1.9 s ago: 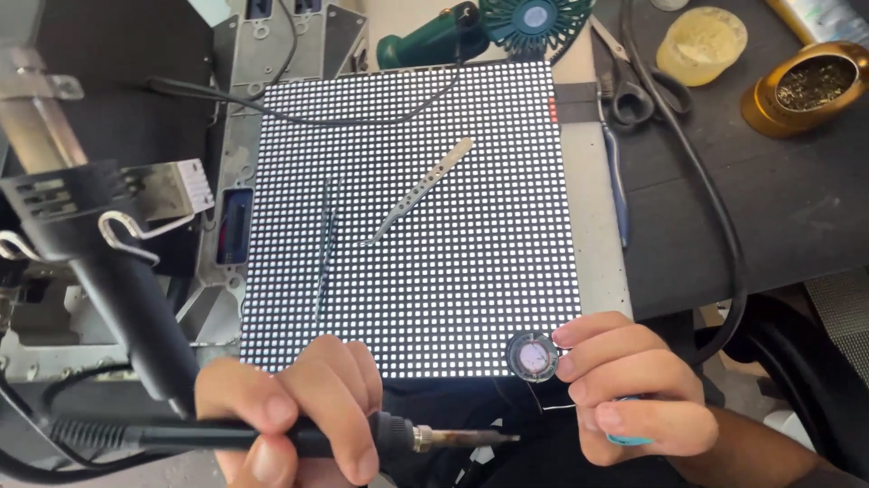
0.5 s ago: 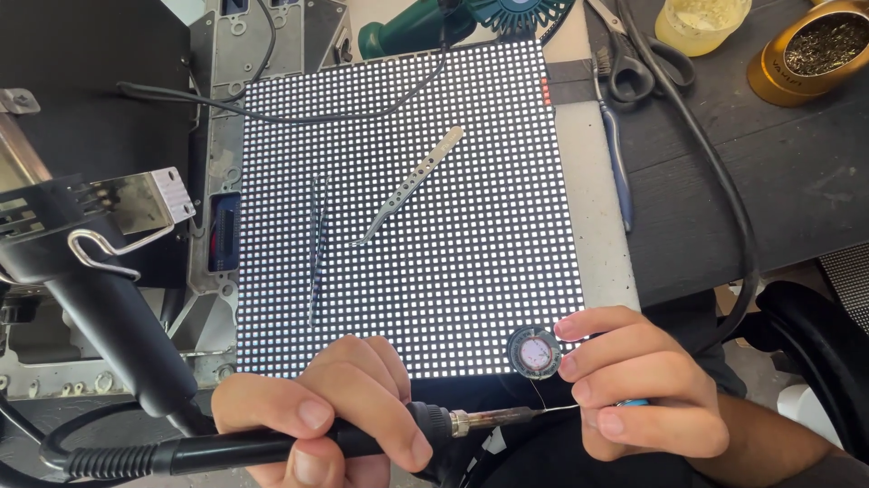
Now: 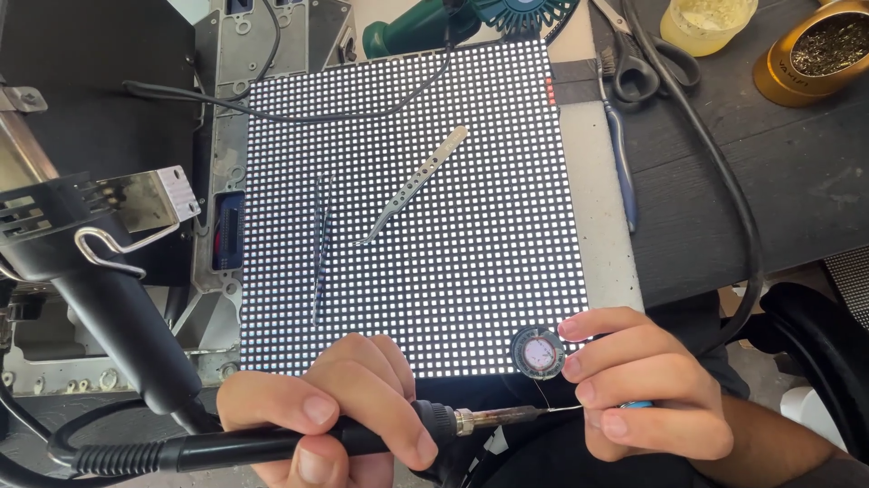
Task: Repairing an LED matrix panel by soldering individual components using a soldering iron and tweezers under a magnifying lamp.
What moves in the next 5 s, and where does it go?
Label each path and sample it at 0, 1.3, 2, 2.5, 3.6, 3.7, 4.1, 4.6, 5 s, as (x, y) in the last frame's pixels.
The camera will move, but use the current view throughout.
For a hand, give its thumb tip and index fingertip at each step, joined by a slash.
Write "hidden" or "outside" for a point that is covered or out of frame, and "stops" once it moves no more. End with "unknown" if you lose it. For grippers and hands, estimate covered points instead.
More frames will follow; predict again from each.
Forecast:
black-handled soldering iron: (337, 436) (346, 433) (350, 432) (350, 433) (353, 432) (353, 432) (355, 432) (351, 432) (373, 423)
blue solder wire spool: (634, 411) (638, 412) (644, 408) (636, 402) (640, 411) (641, 411) (666, 416) (710, 242) (696, 205)
left hand: (320, 440)/(327, 423) (318, 447)/(333, 420) (326, 446)/(336, 420) (325, 445)/(332, 419) (329, 446)/(336, 420) (329, 442)/(336, 422) (327, 448)/(336, 420) (325, 446)/(332, 420) (336, 428)/(347, 413)
right hand: (597, 418)/(621, 424) (599, 405)/(623, 415) (601, 398)/(630, 408) (589, 392)/(614, 410) (595, 397)/(618, 410) (599, 398)/(622, 411) (620, 393)/(645, 398) (648, 246)/(709, 197) (659, 204)/(674, 183)

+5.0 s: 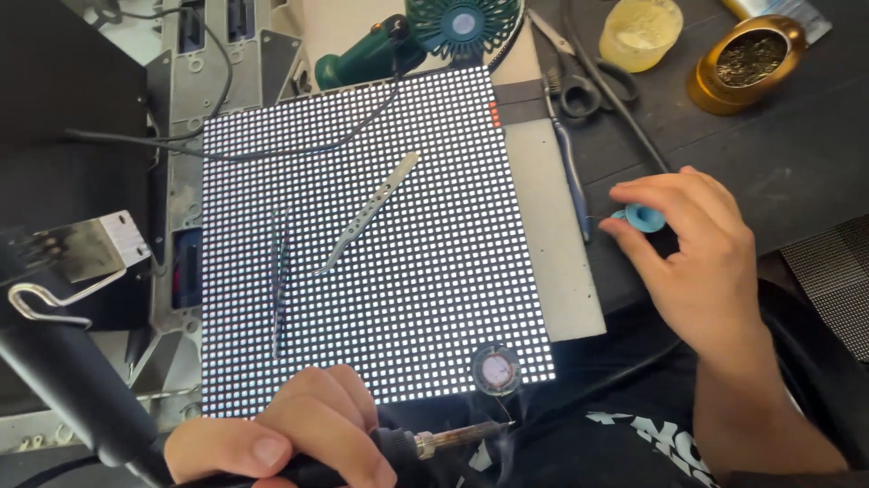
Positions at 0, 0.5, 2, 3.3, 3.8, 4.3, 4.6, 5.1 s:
black-handled soldering iron: (310, 469) outside (274, 482) (279, 474) stops
left hand: (271, 478)/(280, 463) outside/(265, 474) outside/(261, 473) outside/(265, 472) (252, 485)/(266, 466) outside/(264, 462) (252, 487)/(262, 463) (258, 487)/(269, 462)
right hand: (605, 218)/(616, 198) (597, 434)/(550, 415) (489, 403)/(479, 407) (492, 381)/(489, 405) (493, 376)/(489, 406) (499, 374)/(489, 404) (500, 378)/(488, 403) (510, 391)/(486, 404)

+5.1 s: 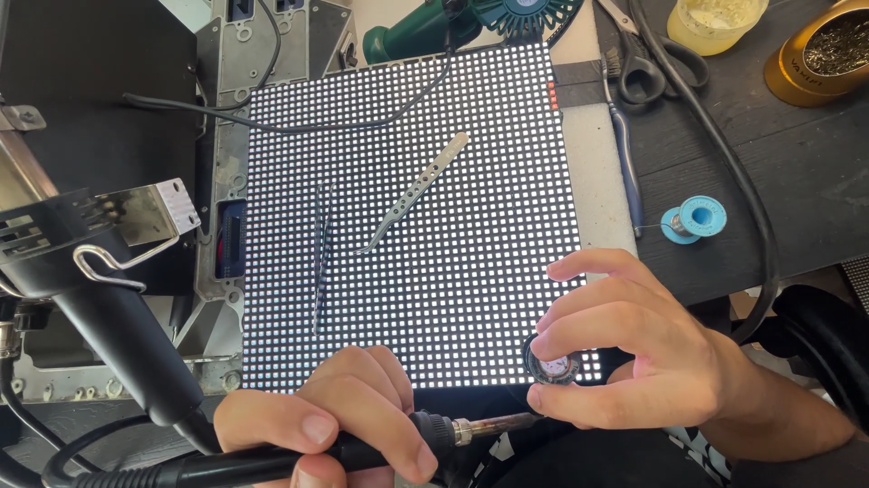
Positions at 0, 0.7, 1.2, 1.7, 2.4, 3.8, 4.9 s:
black-handled soldering iron: (339, 451) (338, 451) (335, 449) (331, 451) (330, 473) outside outside
small round speaker magnet: (551, 361) (550, 360) (549, 359) (549, 359) (556, 263) (528, 228) (528, 228)
gold soldering tip cleaner: (824, 56) (824, 56) (824, 56) (824, 56) (824, 56) outside outside
left hand: (315, 463)/(327, 439) (311, 463)/(323, 439) (307, 461)/(319, 437) (304, 466)/(319, 440) (310, 477)/(324, 451) outside/(830, 461) outside
right hand: (562, 385)/(534, 396) (554, 377)/(534, 395) (555, 382)/(533, 395) (562, 398)/(536, 398) (543, 312)/(544, 297) (854, 288)/outside outside

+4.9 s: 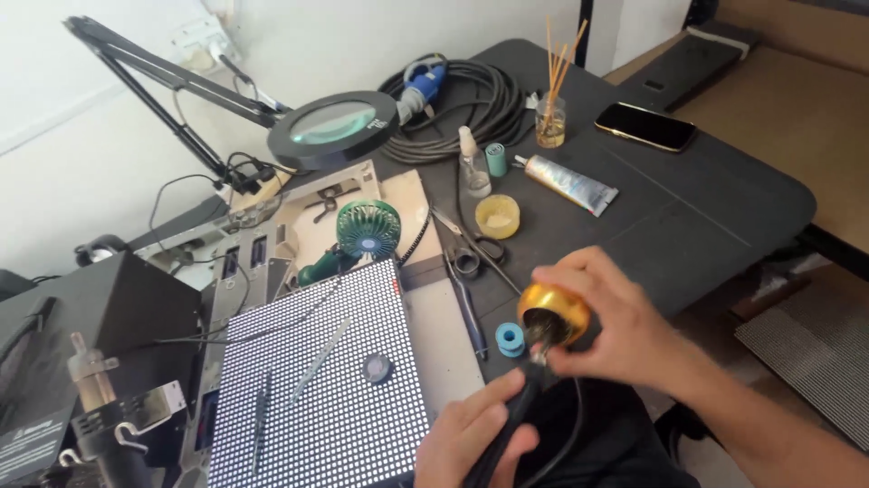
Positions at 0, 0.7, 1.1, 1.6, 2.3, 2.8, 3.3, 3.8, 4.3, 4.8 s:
black-handled soldering iron: (508, 424) (497, 455) (507, 423) (548, 288) (463, 270) (481, 274) (477, 291) (471, 281) (464, 283) (464, 288)
small round speaker magnet: (377, 367) (377, 367) (377, 367) (377, 367) (350, 316) (361, 273) stops
gold soldering tip cleaner: (554, 314) (660, 194) (660, 194) (660, 194) hidden hidden hidden hidden hidden hidden
black curved tweezers: (262, 420) (262, 420) (262, 420) (262, 420) hidden hidden hidden hidden (297, 393) (274, 401)
left hand: (532, 436)/(503, 407) (517, 474)/(506, 464) (531, 447)/(526, 428) unknown
right hand: (545, 349)/(536, 271) (613, 239)/(639, 187) (511, 403)/(503, 381) (512, 278)/(515, 269) (459, 298)/(441, 273) (485, 293)/(462, 286) (482, 313)/(457, 304) (477, 310)/(456, 294) (468, 302)/(446, 295) (469, 307)/(445, 301)

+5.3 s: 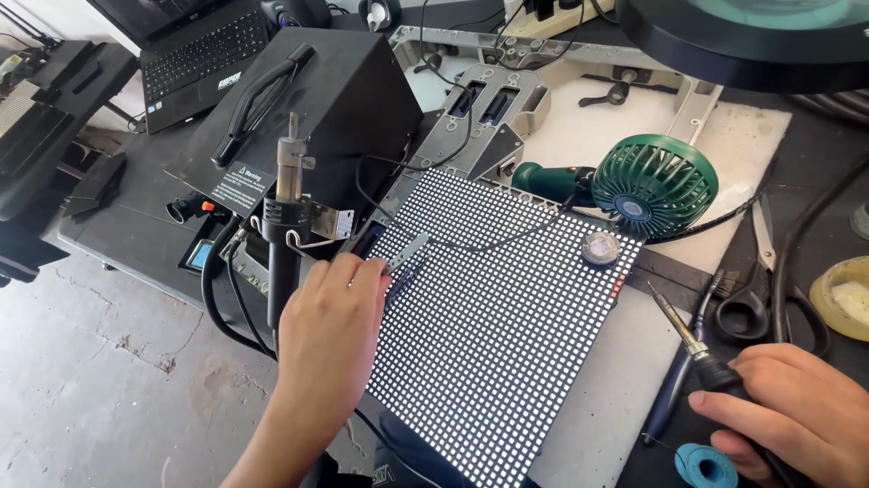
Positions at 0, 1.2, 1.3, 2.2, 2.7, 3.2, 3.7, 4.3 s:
black-handled soldering iron: (741, 407) (772, 388) (773, 391) (712, 393) (700, 398) (698, 406) (706, 385) (706, 386)
black curved tweezers: (403, 271) (577, 289) (639, 266) (601, 231) (606, 238) (584, 236) (582, 237) (575, 245)
silver perforated tweezers: (402, 258) (382, 274) stops
left hand: (382, 280)/(377, 272) (570, 355)/(583, 269) (638, 378)/(632, 237) (633, 235)/(638, 240) (639, 242)/(629, 242) (612, 249)/(605, 238) (611, 249)/(601, 239) (606, 255)/(599, 244)
right hand: (726, 435)/(692, 390) (748, 404)/(718, 369) (742, 394)/(723, 368) (694, 399)/(731, 412) (735, 396)/(728, 427) (719, 408)/(723, 425) (689, 387)/(734, 408) (730, 376)/(740, 419)

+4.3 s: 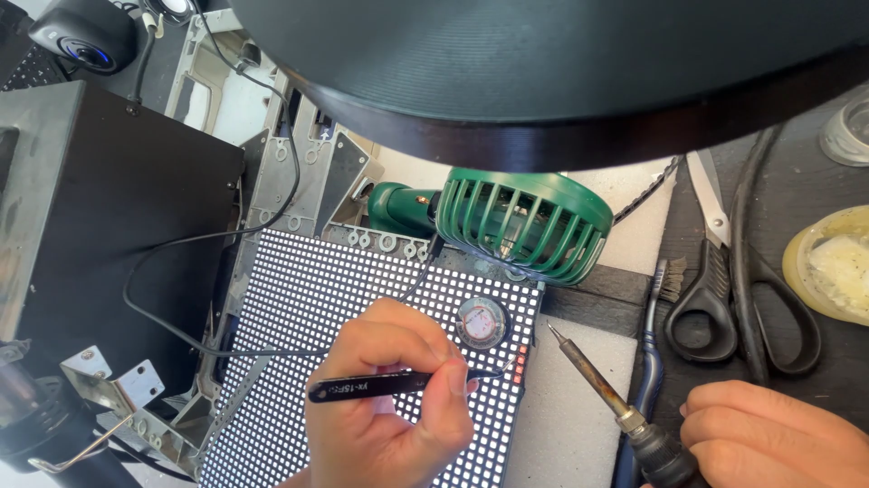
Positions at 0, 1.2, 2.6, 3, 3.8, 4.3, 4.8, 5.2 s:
black-handled soldering iron: (665, 458) (664, 460) (674, 469) outside outside outside stops
black curved tweezers: (403, 382) (410, 404) (361, 411) (407, 454) (416, 479) (416, 441) (424, 435) (423, 435)
left hand: (462, 370)/(442, 363) (469, 382)/(445, 386) (389, 369)/(392, 410) (448, 466)/(441, 429) (478, 455)/(483, 423) (478, 426)/(462, 410) (488, 419)/(470, 409) (487, 418)/(468, 409)
right hand: (692, 453)/outside (625, 478)/(691, 475) (621, 483)/outside outside outside outside outside outside

